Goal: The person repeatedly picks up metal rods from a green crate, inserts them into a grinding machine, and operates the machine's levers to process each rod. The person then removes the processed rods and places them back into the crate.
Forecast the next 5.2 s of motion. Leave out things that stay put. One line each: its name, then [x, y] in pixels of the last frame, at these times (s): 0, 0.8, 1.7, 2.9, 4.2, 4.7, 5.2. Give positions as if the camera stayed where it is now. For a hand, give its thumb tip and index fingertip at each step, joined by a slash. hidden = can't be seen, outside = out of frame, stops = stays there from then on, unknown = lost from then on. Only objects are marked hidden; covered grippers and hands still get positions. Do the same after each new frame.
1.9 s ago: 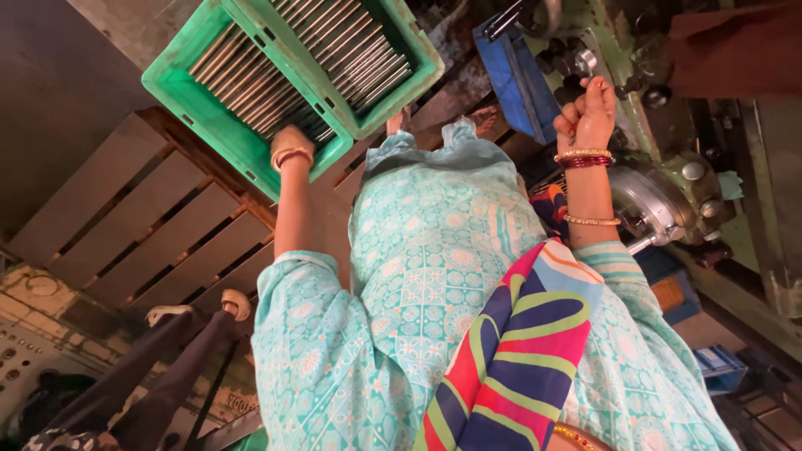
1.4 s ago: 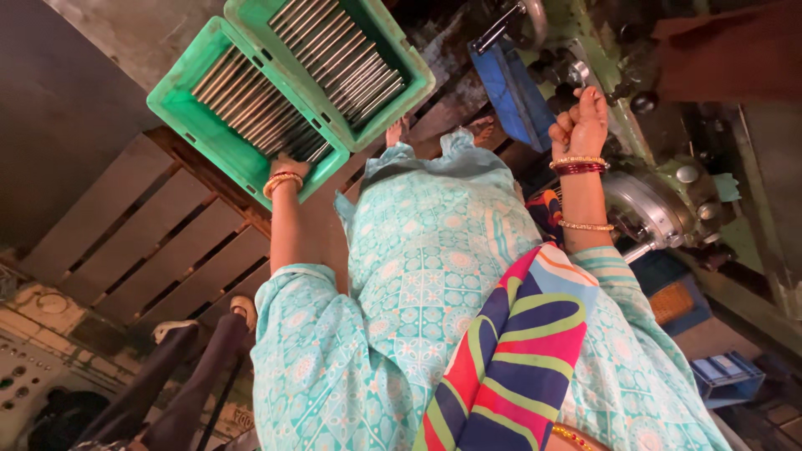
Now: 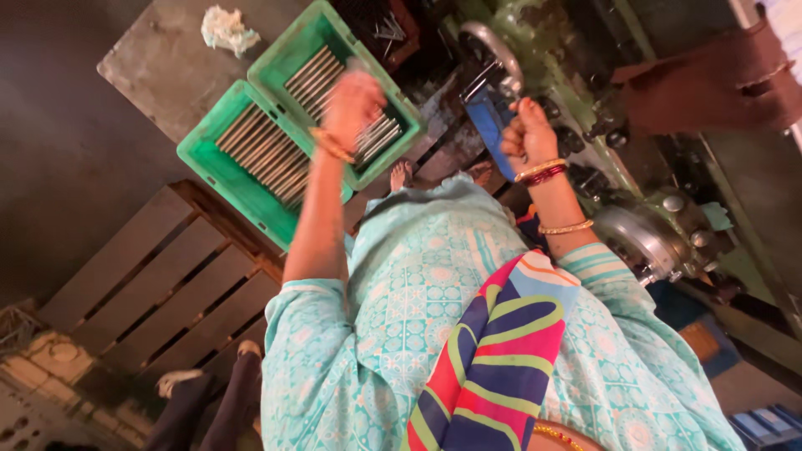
steel rod: [355, 90] [479, 135] outside outside outside outside outside
small metal driving clamp: [511, 88] [499, 115] outside outside outside outside outside
left hand: [366, 89]/[375, 93] [484, 116]/[489, 98] [737, 193]/[710, 173] outside outside outside outside
right hand: [527, 101]/[519, 111] [503, 109]/[497, 117] [706, 171]/[680, 183] outside outside outside outside

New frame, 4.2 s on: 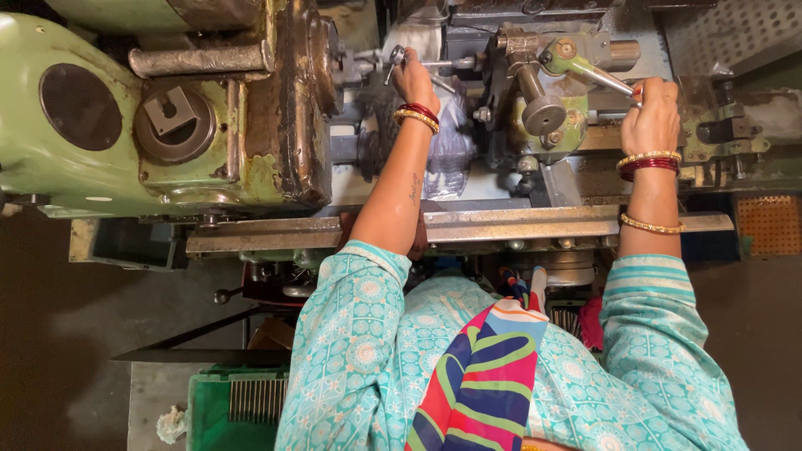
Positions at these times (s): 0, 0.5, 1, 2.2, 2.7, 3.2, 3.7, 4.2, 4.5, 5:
steel rod: [429, 76] [415, 68] [415, 76] [412, 53] stops
steel rod: [421, 64] [412, 75] [416, 92] hidden [347, 130] [313, 331] [290, 385] [295, 370] [321, 354] [296, 352]
small metal driving clamp: [396, 59] [381, 63] [382, 69] [392, 63] [392, 63] hidden hidden hidden hidden hidden
small metal driving clamp: [377, 63] hidden hidden hidden [343, 122] [310, 322] [323, 369] [308, 347] [382, 249] [405, 256]
tailstock lever with black knob: [599, 76] [588, 90] [598, 75] [614, 72] stops
left hand: [408, 49]/[410, 51] [397, 48]/[398, 51] [394, 59]/[398, 64] [431, 66]/[427, 69] [352, 136]/[327, 116] [316, 316]/[302, 314] [330, 360]/[315, 358] [321, 346]/[307, 339] [336, 345]/[326, 334] [304, 353]/[305, 341]
right hand: [642, 111]/[638, 95] [627, 116]/[627, 111] [643, 96]/[641, 91] outside [647, 239]/[652, 227] [386, 305]/[389, 305] [332, 352]/[336, 361] [335, 330]/[334, 334] [401, 252]/[400, 260] [428, 254]/[429, 260]

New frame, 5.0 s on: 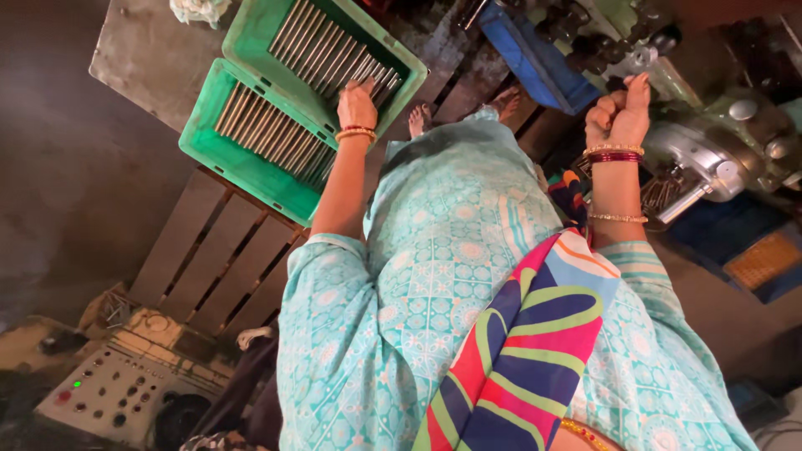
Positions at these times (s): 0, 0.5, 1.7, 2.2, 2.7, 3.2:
steel rod: [370, 88] [370, 120] [370, 120] [370, 120] hidden hidden
steel rod: hidden [313, 159] [393, 73] [461, 118] [438, 108] [519, 112]
small metal driving clamp: [643, 59] [644, 54] [533, 39] [483, 69] [474, 95] [534, 150]
left hand: [364, 97]/[372, 83] [309, 158]/[290, 159] [404, 69]/[418, 62] [476, 82]/[480, 68] [491, 119]/[485, 99] [581, 143]/[554, 144]
right hand: [648, 78]/[630, 87] [652, 69]/[634, 81] [551, 52]/[542, 69] [502, 77]/[497, 86] [499, 82]/[498, 123] [537, 125]/[539, 161]

